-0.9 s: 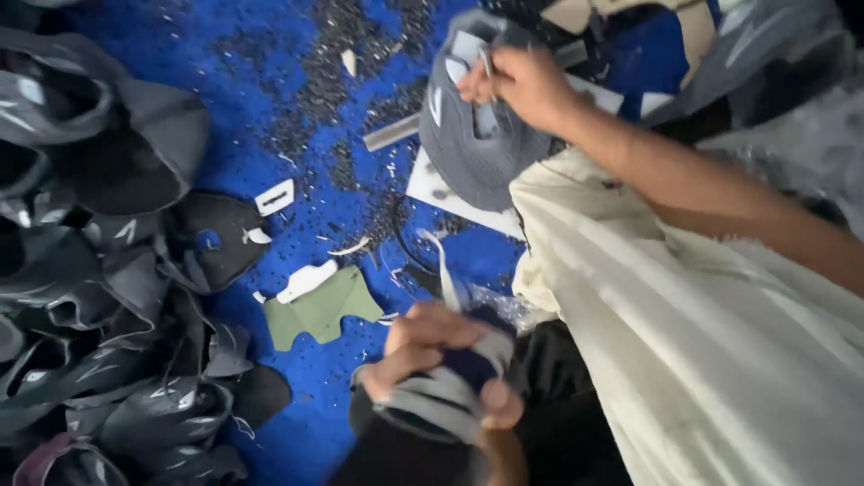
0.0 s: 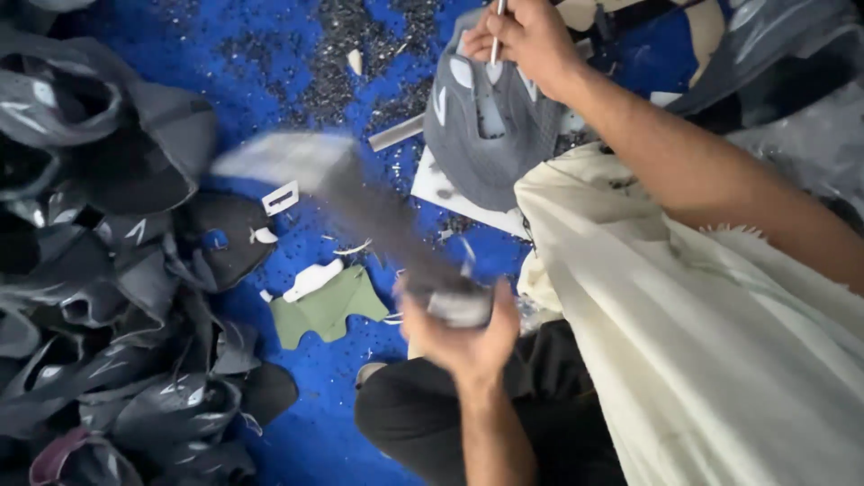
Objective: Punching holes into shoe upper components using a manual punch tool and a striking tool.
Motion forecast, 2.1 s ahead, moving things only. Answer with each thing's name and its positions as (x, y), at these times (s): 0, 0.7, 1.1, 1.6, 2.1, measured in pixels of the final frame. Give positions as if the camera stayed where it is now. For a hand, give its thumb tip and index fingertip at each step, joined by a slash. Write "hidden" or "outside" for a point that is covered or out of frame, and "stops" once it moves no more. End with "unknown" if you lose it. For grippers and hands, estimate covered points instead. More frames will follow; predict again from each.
metal striking bar with cloth-wrapped handle: (367, 216) (368, 248) (426, 376) (455, 180) (418, 195)
thin metal hole punch: (498, 30) (465, 119) (459, 118) (466, 92) (474, 65)
left hand: (502, 266)/(461, 259) (486, 284)/(446, 276) (483, 268)/(460, 272) (496, 229)/(473, 233) (487, 242)/(460, 245)
right hand: (488, 31)/(483, 38) (461, 98)/(457, 100) (460, 121)/(458, 122) (479, 130)/(454, 116) (461, 68)/(457, 76)

